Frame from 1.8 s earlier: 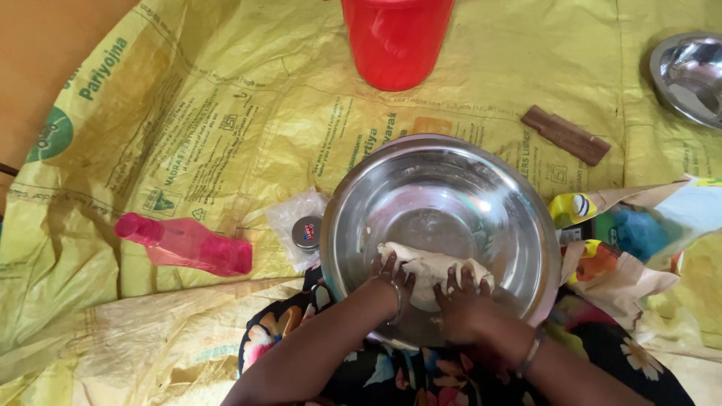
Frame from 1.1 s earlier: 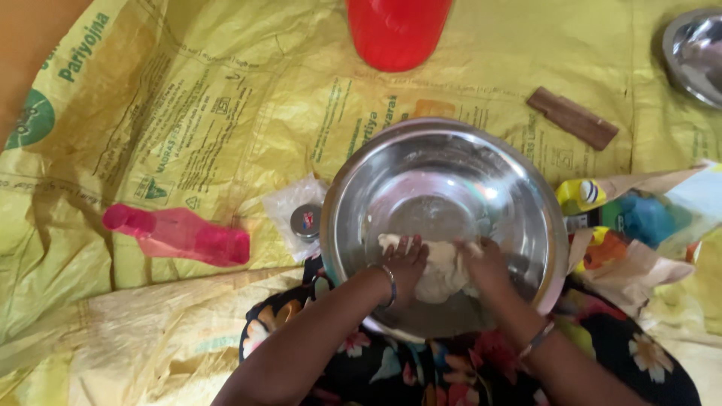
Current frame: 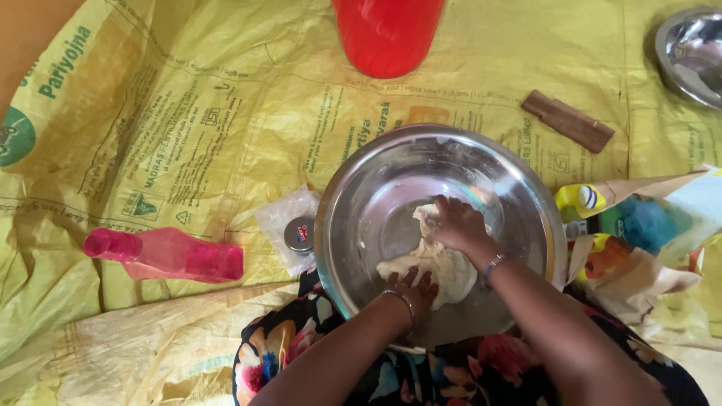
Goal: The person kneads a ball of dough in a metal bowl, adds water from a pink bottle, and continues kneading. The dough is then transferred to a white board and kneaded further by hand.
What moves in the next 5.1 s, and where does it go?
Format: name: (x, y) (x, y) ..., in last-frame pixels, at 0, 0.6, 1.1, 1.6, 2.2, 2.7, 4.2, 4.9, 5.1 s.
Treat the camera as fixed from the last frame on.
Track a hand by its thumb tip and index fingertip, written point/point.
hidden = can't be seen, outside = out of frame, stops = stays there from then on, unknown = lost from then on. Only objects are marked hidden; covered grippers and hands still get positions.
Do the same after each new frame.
ball of white dough: (438, 259) (430, 262) (427, 250) (428, 272) (421, 285) (421, 264) (433, 243) (428, 232) (425, 227)
left hand: (414, 323)/(438, 285) (416, 320)/(430, 298) (408, 322)/(426, 297) (402, 256)/(402, 258) (401, 323)/(421, 237) (409, 263)/(398, 240) (415, 252)/(410, 230) (422, 276)/(413, 241) (416, 277)/(413, 257)
right hand: (425, 220)/(437, 205) (431, 268)/(432, 220) (434, 213)/(450, 206) (415, 318)/(411, 270) (433, 307)/(426, 245) (428, 259)/(431, 240) (483, 220)/(488, 207) (416, 224)/(431, 194) (422, 204)/(436, 187)

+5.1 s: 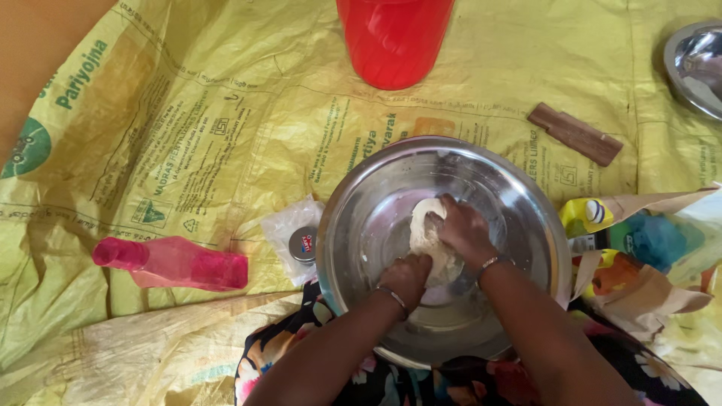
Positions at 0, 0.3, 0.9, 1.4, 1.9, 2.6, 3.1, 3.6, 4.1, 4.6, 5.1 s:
ball of white dough: (432, 239) (432, 248) (440, 269) (427, 279) (428, 250) (442, 277) (430, 241) (435, 237) (441, 251) (425, 252) (435, 272)
left hand: (424, 290)/(421, 270) (431, 306)/(429, 285) (428, 305)/(441, 228) (422, 310)/(424, 242) (426, 241)/(404, 223) (426, 325)/(426, 250) (423, 255)/(412, 225) (416, 229)/(399, 228) (410, 223)/(437, 236) (400, 216)/(402, 230) (435, 315)/(413, 257)
right hand: (429, 216)/(442, 199) (431, 206)/(445, 194) (454, 311)/(425, 277) (431, 302)/(423, 230) (436, 236)/(438, 219) (438, 327)/(455, 257) (444, 257)/(452, 225) (456, 221)/(468, 232) (461, 241)/(476, 232) (416, 321)/(425, 270) (412, 237)/(429, 210)

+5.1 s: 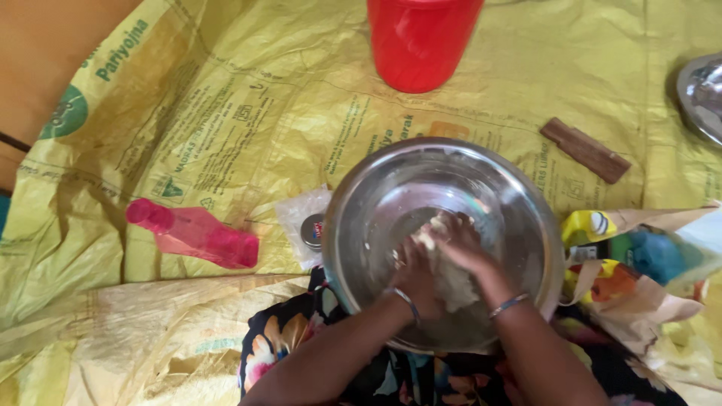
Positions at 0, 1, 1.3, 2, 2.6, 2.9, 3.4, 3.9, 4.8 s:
ball of white dough: (444, 265) (445, 256) (436, 255) (435, 244) (442, 271) (431, 271) (428, 230) (439, 253) (444, 255)
large steel mixing bowl: (442, 246) (442, 246) (442, 246) (442, 246) (445, 249) (460, 250) (448, 246) stops
left hand: (441, 306)/(425, 249) (445, 340)/(446, 280) (427, 305)/(452, 287) (408, 201)/(419, 216) (380, 186)/(408, 205) (377, 188)/(395, 205) (366, 184)/(390, 197) (448, 245)/(429, 209) (455, 277)/(448, 251)
right hand: (426, 229)/(443, 206) (434, 215)/(453, 205) (435, 265)/(443, 217) (424, 240)/(441, 212) (442, 244)/(455, 233) (431, 264)/(446, 236) (457, 272)/(457, 237) (478, 246)/(471, 247) (481, 230)/(475, 228)

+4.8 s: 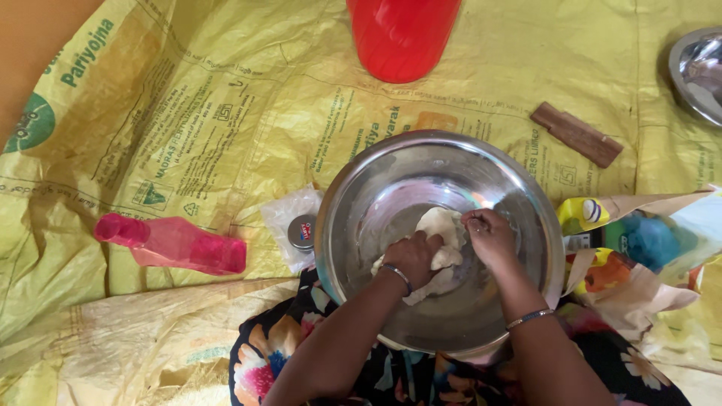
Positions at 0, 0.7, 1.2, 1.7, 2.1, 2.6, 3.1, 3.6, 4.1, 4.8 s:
ball of white dough: (434, 248) (425, 256) (433, 248) (422, 259) (419, 249) (415, 255) (415, 254) (419, 242) (402, 269) (411, 285)
left hand: (446, 270)/(438, 244) (403, 187)/(434, 223) (439, 282)/(433, 253) (407, 314)/(424, 269) (398, 317)/(421, 276) (401, 309)/(425, 272) (391, 316)/(421, 279) (401, 300)/(421, 283) (405, 211)/(402, 199) (396, 315)/(412, 236)
right hand: (471, 221)/(465, 219) (470, 218)/(466, 215) (453, 217)/(464, 200) (407, 241)/(426, 207) (404, 201)/(429, 204) (421, 272)/(418, 222) (416, 255)/(425, 212) (417, 202)/(436, 199) (416, 311)/(401, 267) (408, 316)/(408, 251)

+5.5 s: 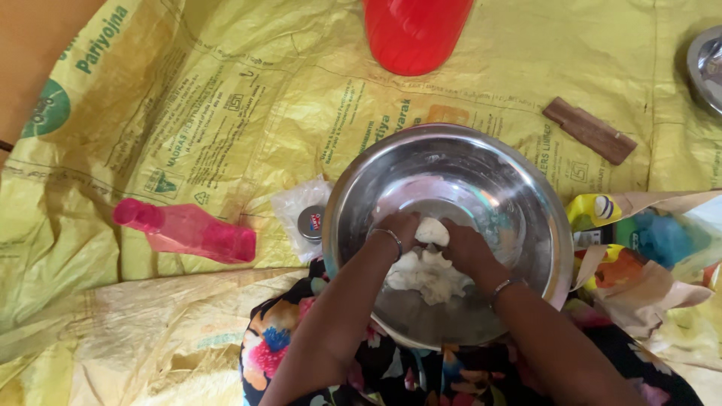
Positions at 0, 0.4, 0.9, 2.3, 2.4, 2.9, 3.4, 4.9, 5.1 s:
ball of white dough: (429, 262) (427, 282) (424, 273) (431, 261) (429, 258) (457, 219) (438, 213) (407, 259) (395, 247)
left hand: (424, 249)/(415, 225) (411, 305)/(421, 246) (404, 303)/(427, 241) (420, 290)/(422, 229) (427, 269)/(422, 197) (368, 186)/(355, 159) (365, 201)/(349, 164) (365, 194)/(348, 177) (365, 199)/(350, 178)
right hand: (442, 254)/(437, 232) (434, 307)/(435, 256) (426, 299)/(434, 243) (446, 284)/(445, 245) (443, 274)/(447, 238) (456, 267)/(457, 240) (417, 240)/(439, 187) (392, 281)/(384, 253) (395, 259)/(384, 229)

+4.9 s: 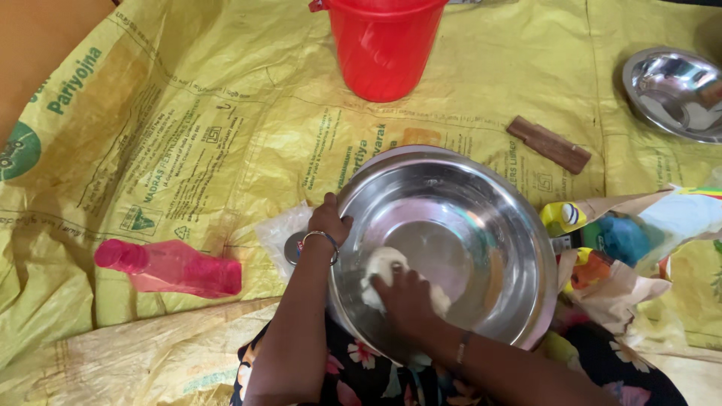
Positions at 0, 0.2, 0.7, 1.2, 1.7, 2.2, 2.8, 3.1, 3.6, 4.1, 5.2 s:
ball of white dough: (397, 280) (385, 268) (455, 254) (425, 254) (411, 250) (435, 238) (544, 201) (540, 207) (500, 188) (425, 238) (429, 238)
large steel mixing bowl: (441, 258) (439, 261) (444, 254) (443, 253) (438, 252) (437, 241) (264, 137) (256, 156) (255, 162) (263, 165) (263, 165)
left hand: (351, 219)/(334, 203) (352, 224)/(336, 204) (349, 221)/(332, 206) (348, 220)/(330, 204) (346, 221)/(327, 206) (343, 221)/(333, 215) (254, 199)/(255, 205) (252, 206)/(252, 210) (265, 193)/(210, 212) (398, 219)/(374, 185) (434, 263)/(419, 219)
right hand: (385, 303)/(375, 275) (386, 280)/(373, 251) (469, 227)/(465, 222) (480, 242)/(478, 233) (409, 278)/(406, 229) (431, 242)/(447, 208) (571, 189)/(563, 167) (571, 185)/(564, 171) (446, 245)/(454, 200) (441, 212)/(441, 211) (436, 246)/(439, 219)

